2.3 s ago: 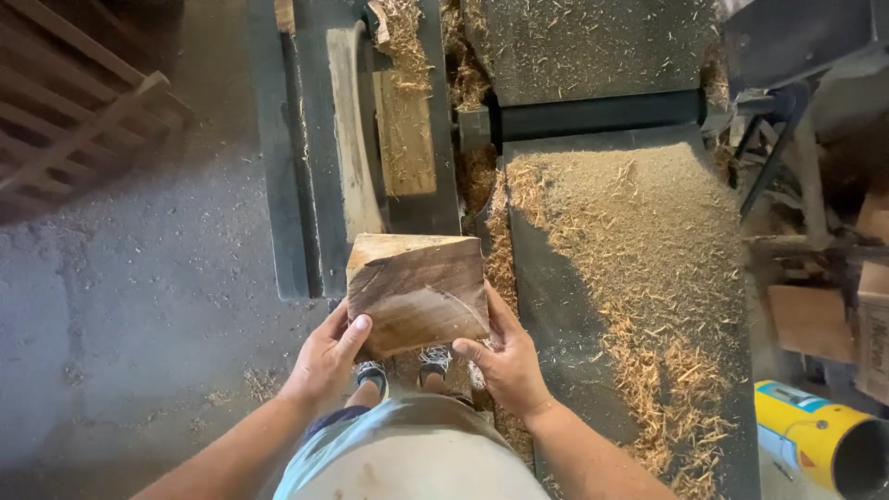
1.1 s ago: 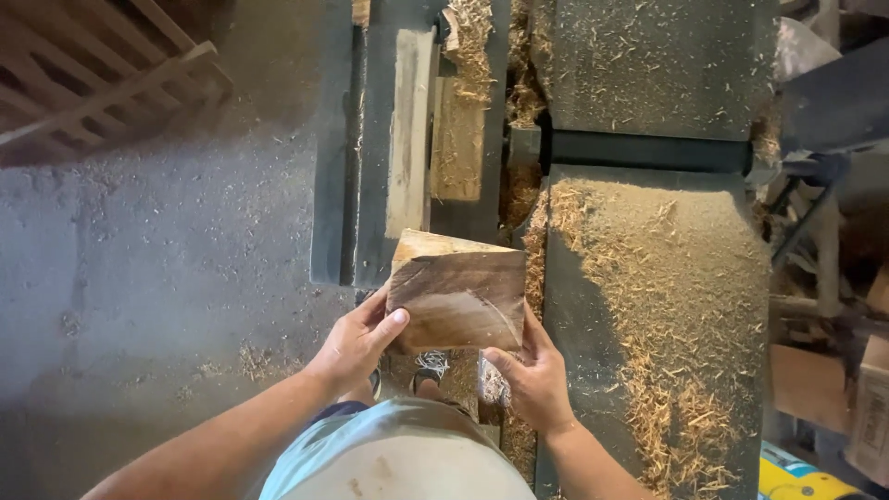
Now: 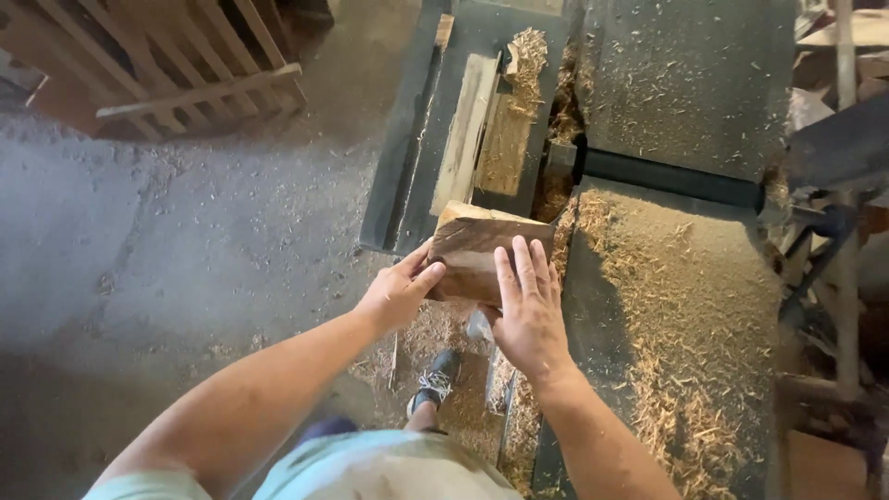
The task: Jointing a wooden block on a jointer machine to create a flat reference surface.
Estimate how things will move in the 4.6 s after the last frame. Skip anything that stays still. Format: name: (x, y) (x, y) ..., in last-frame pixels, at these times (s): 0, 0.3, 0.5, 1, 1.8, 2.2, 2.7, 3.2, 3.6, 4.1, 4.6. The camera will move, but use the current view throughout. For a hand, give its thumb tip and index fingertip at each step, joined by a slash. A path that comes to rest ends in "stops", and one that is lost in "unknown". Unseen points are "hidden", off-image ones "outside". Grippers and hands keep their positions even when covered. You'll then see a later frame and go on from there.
thick brown wooden block: (489, 254) (482, 263) (482, 267) (481, 266) (485, 265) (485, 259) (484, 255) (488, 248) (488, 243) stops
left hand: (448, 272)/(440, 243) (436, 295)/(431, 258) (426, 294)/(423, 253) (427, 296)/(428, 253) (408, 309)/(421, 248) (404, 302)/(423, 244) (403, 293)/(425, 238) (406, 284)/(427, 229) (404, 274)/(427, 223) (405, 273)/(429, 219) (404, 269)/(429, 212)
right hand: (495, 317)/(497, 253) (477, 314)/(497, 250) (485, 313)/(500, 247) (486, 315)/(498, 250) (498, 308)/(501, 241) (494, 305)/(502, 236) (496, 298)/(507, 229) (493, 292)/(504, 225) (502, 282)/(502, 220) (494, 285)/(504, 215) (513, 271)/(498, 210)

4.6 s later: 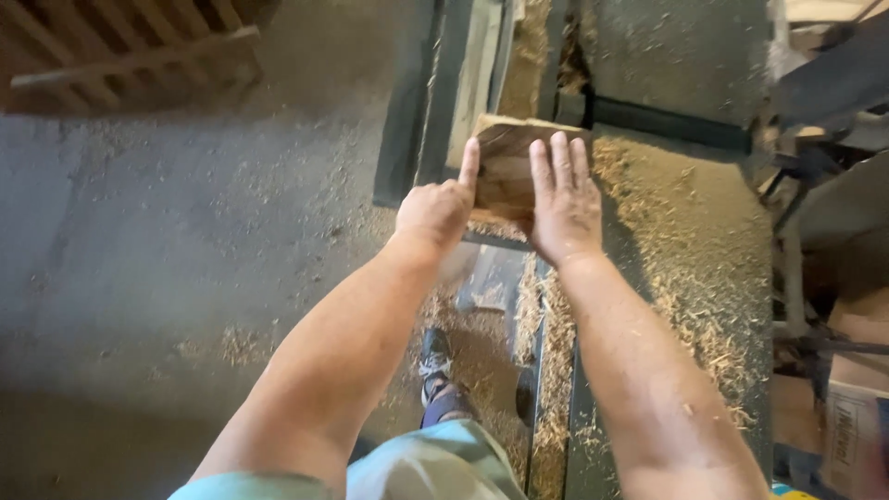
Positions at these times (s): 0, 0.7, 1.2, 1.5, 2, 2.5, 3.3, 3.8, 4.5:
thick brown wooden block: (529, 172) (529, 167) (527, 167) (533, 163) (533, 156) (535, 150) (538, 138) (536, 131) (534, 126)
left hand: (447, 209)/(471, 147) (477, 208)/(478, 137) (457, 204)/(475, 137) (454, 196)/(475, 135) (455, 187)/(477, 127) (456, 180)/(479, 119) (458, 170)/(478, 112) (456, 162)/(480, 105) (458, 161)/(480, 102)
right hand: (547, 213)/(537, 146) (554, 205)/(538, 140) (543, 201)/(536, 140) (524, 215)/(541, 139) (526, 210)/(544, 132) (529, 202)/(546, 125) (531, 195)/(548, 116) (537, 185)/(545, 107) (548, 173)/(546, 102)

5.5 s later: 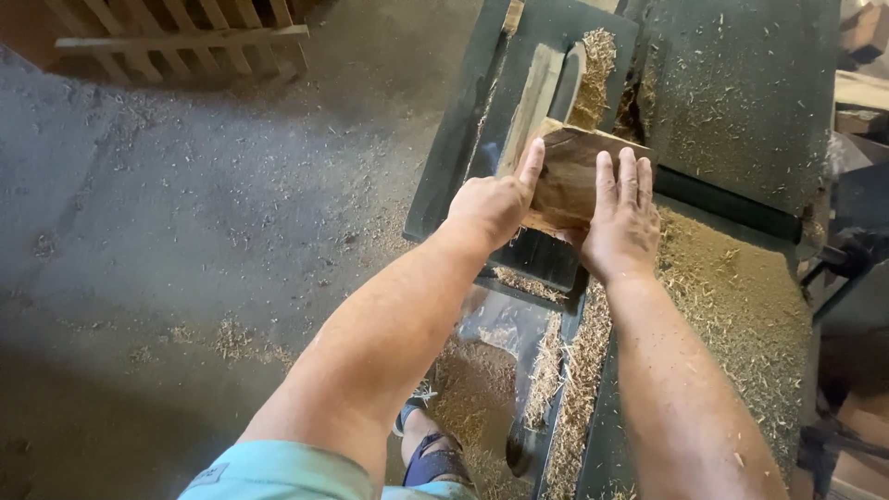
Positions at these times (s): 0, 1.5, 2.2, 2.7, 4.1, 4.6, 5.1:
thick brown wooden block: (586, 178) (585, 180) (583, 172) (583, 169) (579, 158) (580, 154) (579, 149)
left hand: (504, 204)/(535, 147) (499, 206)/(531, 153) (501, 200)/(535, 148) (504, 196)/(538, 146) (503, 186)/(536, 133) (504, 182)/(540, 129) (504, 178)/(540, 123)
right hand: (575, 236)/(606, 159) (600, 225)/(605, 154) (608, 224)/(609, 151) (605, 219)/(610, 149) (614, 211)/(611, 137) (619, 209)/(612, 133) (617, 205)/(613, 129)

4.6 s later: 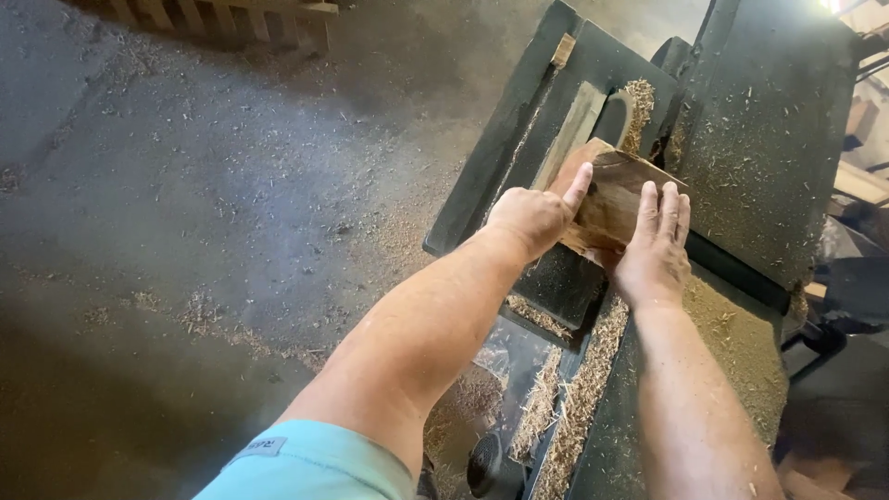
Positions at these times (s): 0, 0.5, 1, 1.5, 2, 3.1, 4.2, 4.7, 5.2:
thick brown wooden block: (618, 201) (618, 197) (620, 190) (623, 185) (624, 183) (628, 171) (637, 157) (640, 154) (642, 149)
left hand: (541, 215)/(586, 170) (541, 210)/(588, 165) (546, 206)/(590, 162) (545, 200)/(592, 154) (552, 195)/(595, 152) (569, 183)/(603, 139) (571, 167)/(608, 126) (571, 163)/(610, 121) (574, 159)/(612, 116)
right hand: (643, 260)/(651, 186) (641, 255)/(652, 183) (642, 250)/(653, 179) (646, 245)/(656, 171) (643, 241)/(658, 170) (651, 228)/(662, 155) (659, 212)/(668, 143) (662, 207)/(671, 139) (662, 202)/(672, 134)

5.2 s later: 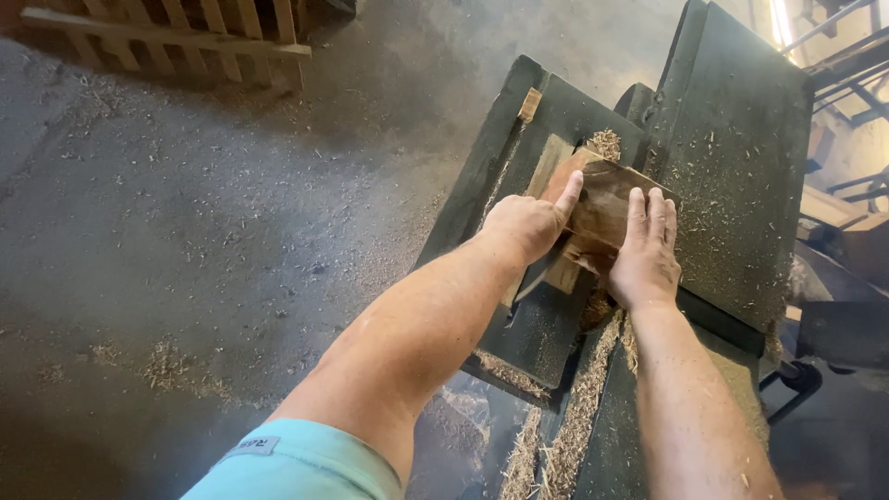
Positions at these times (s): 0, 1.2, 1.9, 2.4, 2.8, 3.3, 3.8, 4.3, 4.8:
thick brown wooden block: (610, 210) (613, 204) (617, 195) (621, 197) (618, 199) (613, 197) (608, 207) (599, 227) (589, 248)
left hand: (543, 221)/(579, 178) (544, 214)/(582, 170) (547, 204)/(585, 162) (563, 221)/(579, 163) (555, 220)/(570, 168) (552, 223)/(567, 170) (549, 230)/(564, 180) (536, 252)/(555, 201) (526, 272)/(547, 222)
right hand: (634, 260)/(638, 194) (638, 253)/(641, 186) (639, 243)/(644, 178) (623, 248)/(644, 179) (630, 246)/(645, 173) (621, 246)/(644, 170) (618, 259)/(642, 186) (605, 280)/(636, 205) (594, 304)/(629, 227)

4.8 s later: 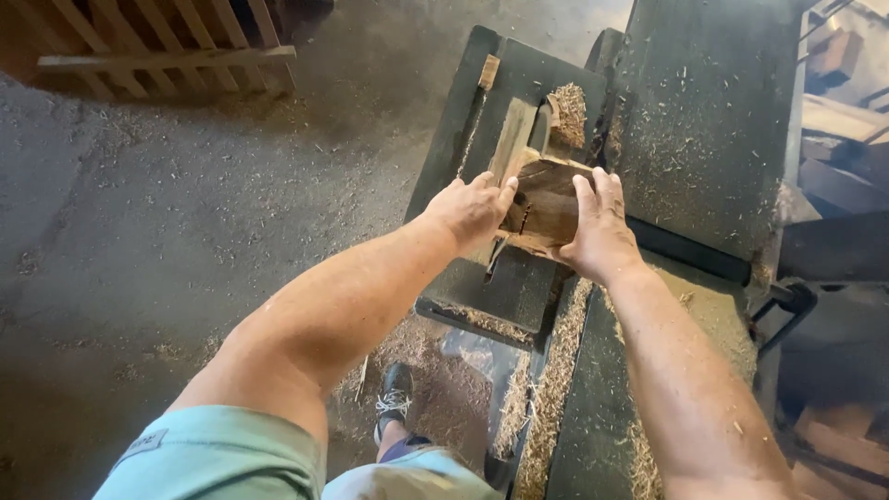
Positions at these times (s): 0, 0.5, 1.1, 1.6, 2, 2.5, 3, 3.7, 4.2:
thick brown wooden block: (546, 204) (543, 220) (539, 235) (536, 258) (504, 328) (504, 328) (520, 335) (680, 407) (709, 439)
left hand: (495, 233)/(508, 185) (485, 247)/(503, 200) (482, 261)/(498, 213) (485, 293)/(498, 238) (454, 388)/(470, 317) (429, 326)/(435, 335) (468, 331)/(472, 341) (638, 477)/(645, 393) outside/(721, 473)
right hand: (553, 254)/(579, 180) (549, 270)/(575, 196) (546, 287)/(568, 212) (539, 309)/(555, 234) (512, 388)/(532, 307) (505, 391)/(524, 312) (514, 383)/(556, 329) outside/(711, 478) outside/(756, 483)

